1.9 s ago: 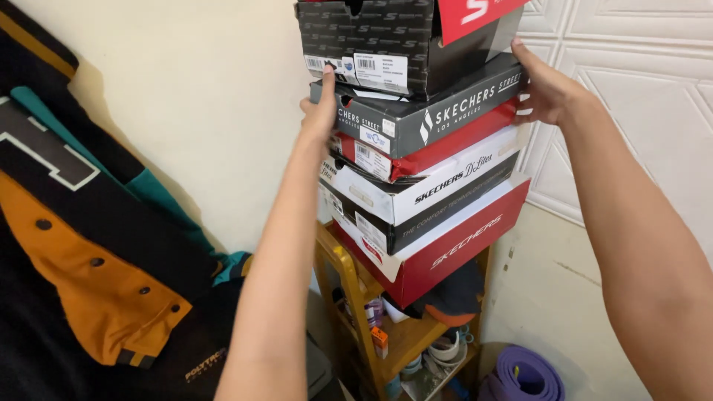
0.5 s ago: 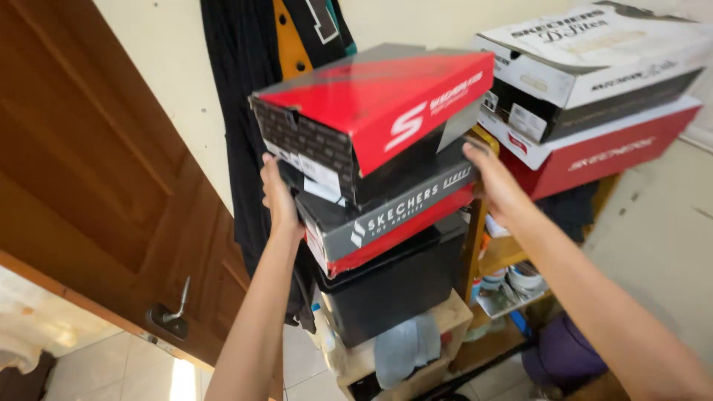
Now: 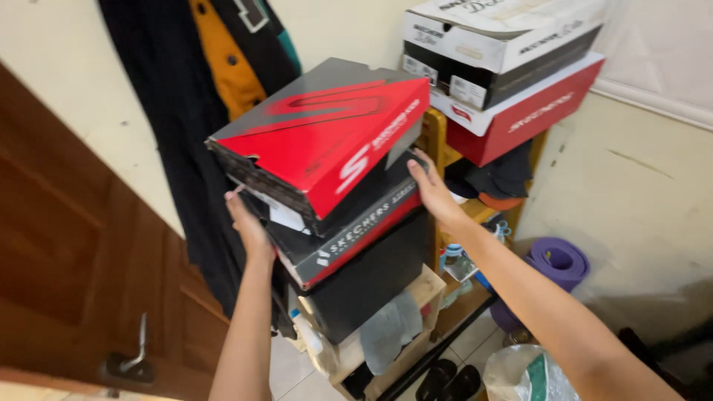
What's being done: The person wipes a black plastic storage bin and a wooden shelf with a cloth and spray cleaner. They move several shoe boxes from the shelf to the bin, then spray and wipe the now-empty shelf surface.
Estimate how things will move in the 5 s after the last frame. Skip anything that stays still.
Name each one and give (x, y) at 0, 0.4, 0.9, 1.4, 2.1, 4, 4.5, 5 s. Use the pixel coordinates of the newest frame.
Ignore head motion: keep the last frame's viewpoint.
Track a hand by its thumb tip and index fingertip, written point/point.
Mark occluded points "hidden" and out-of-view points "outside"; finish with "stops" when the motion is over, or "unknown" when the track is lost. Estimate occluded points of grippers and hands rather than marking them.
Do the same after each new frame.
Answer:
red and grey Skechers Kids shoe box: (323, 139) (339, 155) stops
white and black Skechers D'Lites shoe box: (501, 47) (501, 47) (501, 47) (501, 47) (497, 53) (164, 75) hidden hidden
red Skechers shoe box with white lid: (524, 117) (524, 117) (524, 117) (531, 106) (525, 114) (316, 100) (310, 113) (354, 124)
left hand: (228, 198)/(236, 189) (257, 221)/(263, 208) (381, 178)/(369, 184) (518, 151)/(514, 138) (479, 120)/(471, 144) (207, 85)/(234, 126) (187, 128)/(227, 140) (344, 329)/(294, 306)
right hand: (413, 162)/(412, 152) (502, 162)/(480, 163) (570, 123)/(552, 131) (567, 93)/(563, 108) (577, 59)/(581, 87) unknown

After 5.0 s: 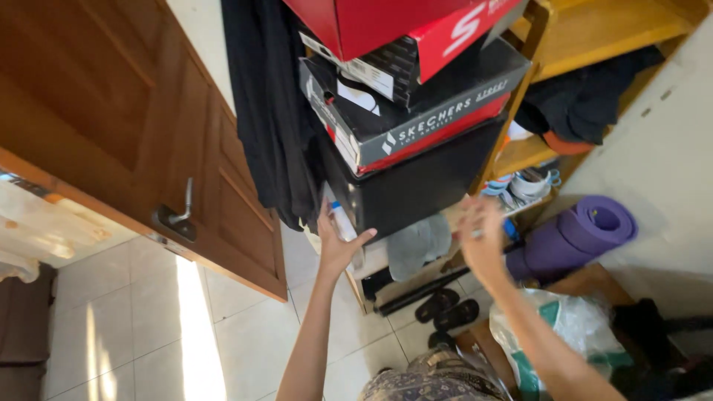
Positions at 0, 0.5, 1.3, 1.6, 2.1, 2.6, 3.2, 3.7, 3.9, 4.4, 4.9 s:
spray bottle with white head and blue nozzle: (344, 228) (342, 226) (508, 216) (697, 134) outside outside (693, 9) outside outside outside outside
light blue cloth: (418, 245) (403, 256) (536, 227) (691, 195) outside outside outside outside outside (628, 19) (707, 2)
left hand: (372, 231)/(325, 199) (355, 232)/(336, 216) (496, 230)/(490, 222) (636, 163)/(638, 147) (702, 80)/(679, 76) (665, 83)/(645, 80) (638, 66)/(625, 65) (689, 40)/(669, 44) outside/(695, 39) (688, 41)/(684, 33) (668, 55)/(659, 44)
right hand: (461, 220)/(466, 206) (400, 243)/(435, 218) (562, 223)/(550, 220) outside/(694, 174) outside outside outside outside outside (601, 54)/(603, 26) (677, 37)/(674, 5)

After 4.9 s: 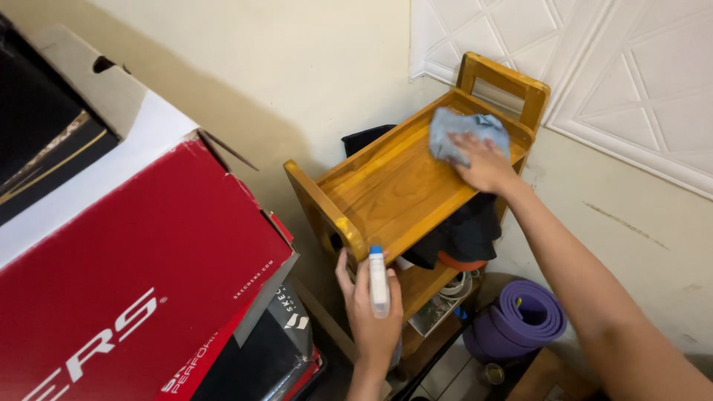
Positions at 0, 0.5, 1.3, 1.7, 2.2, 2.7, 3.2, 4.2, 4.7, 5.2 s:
spray bottle with white head and blue nozzle: (379, 285) (372, 282) (374, 275) (377, 278) (373, 279) (373, 281) (370, 280) (366, 282) stops
light blue cloth: (466, 136) (398, 189) (456, 153) (410, 220) (493, 153) (375, 194) (378, 204) (393, 210) (444, 147) (398, 218)
left hand: (390, 272)/(381, 256) (383, 273)/(374, 255) (383, 269)/(373, 249) (386, 273)/(374, 252) (383, 274)/(373, 252) (382, 275)/(370, 255) (380, 278)/(367, 256) (376, 280)/(365, 258) stops
right hand: (454, 170)/(440, 138) (408, 230)/(377, 199) (445, 182)/(442, 155) (446, 264)/(409, 228) (485, 188)/(479, 154) (378, 233)/(348, 203) (384, 247)/(357, 218) (377, 242)/(375, 204) (431, 167)/(434, 142) (401, 249)/(383, 217)

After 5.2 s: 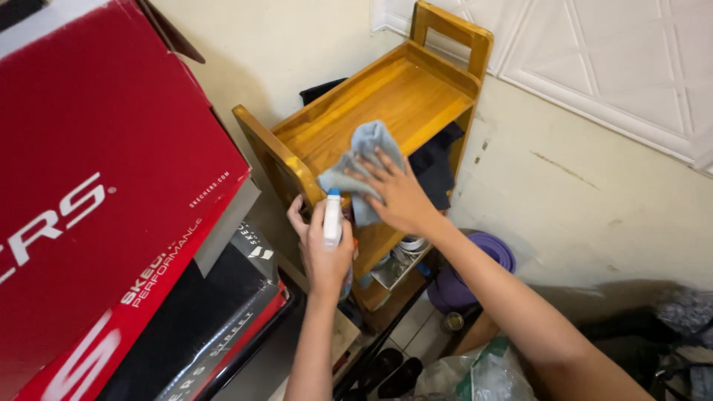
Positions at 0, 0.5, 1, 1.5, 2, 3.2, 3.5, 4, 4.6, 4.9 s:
light blue cloth: (363, 167) (423, 111) (426, 93) (368, 151) (331, 139) (399, 84) (403, 100) (382, 135) (312, 115) (368, 65)
right hand: (368, 197)/(349, 167) (423, 131)/(418, 112) (418, 107)/(420, 85) (371, 183)/(353, 158) (325, 165)/(318, 140) (393, 97)/(400, 78) (396, 116)/(396, 97) (384, 146)/(380, 130) (313, 125)/(316, 103) (363, 81)/(366, 54)

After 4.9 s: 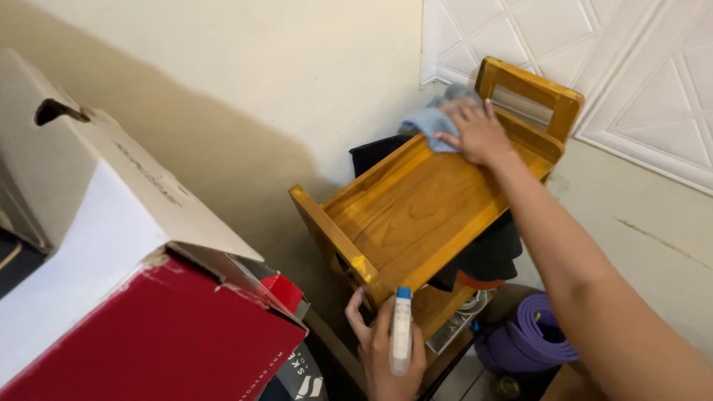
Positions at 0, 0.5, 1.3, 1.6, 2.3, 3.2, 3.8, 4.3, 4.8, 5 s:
spray bottle with white head and blue nozzle: (401, 332) (398, 324) (409, 383) outside outside outside outside (385, 384) (379, 347) (378, 341)
light blue cloth: (441, 117) (466, 129) (458, 226) (462, 278) (463, 281) (357, 181) (357, 206) (371, 236) (357, 207) (360, 207)
left hand: (408, 322)/(398, 297) (406, 316)/(393, 291) (423, 367)/(417, 353) (435, 394)/(433, 380) outside outside/(405, 399) outside/(405, 395) (402, 371)/(398, 348) (391, 336)/(392, 322) (389, 333)/(389, 320)
right hand: (435, 135)/(439, 104) (461, 159)/(462, 132) (461, 251)/(449, 229) (506, 280)/(474, 267) (492, 296)/(463, 274) (280, 194)/(273, 177) (365, 241)/(351, 231) (380, 268)/(372, 248) (361, 245)/(347, 224) (364, 254)/(351, 232)

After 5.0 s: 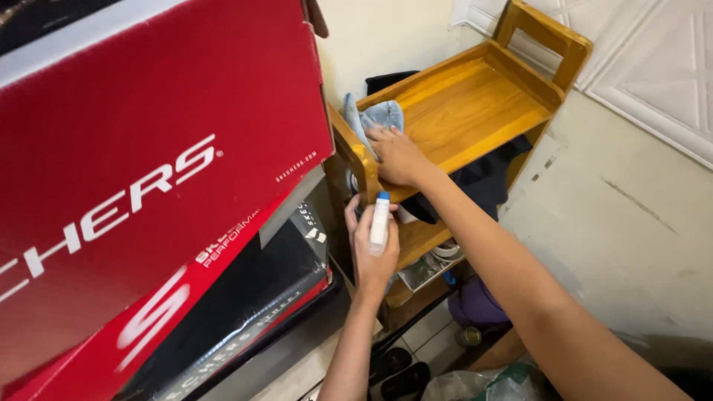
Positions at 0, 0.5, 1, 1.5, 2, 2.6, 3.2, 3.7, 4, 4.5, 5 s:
light blue cloth: (373, 120) (437, 159) (505, 103) (423, 163) (500, 115) (462, 88) (430, 151) (436, 145) (468, 109) (481, 97) (431, 163)
right hand: (372, 165)/(362, 144) (447, 194)/(430, 165) (495, 124)/(494, 105) (413, 201)/(399, 171) (484, 134)/(484, 120) (540, 51)/(494, 55) (431, 160)/(420, 130) (414, 169)/(408, 134) (447, 121)/(448, 90) (449, 109)/(466, 80) (417, 181)/(407, 159)

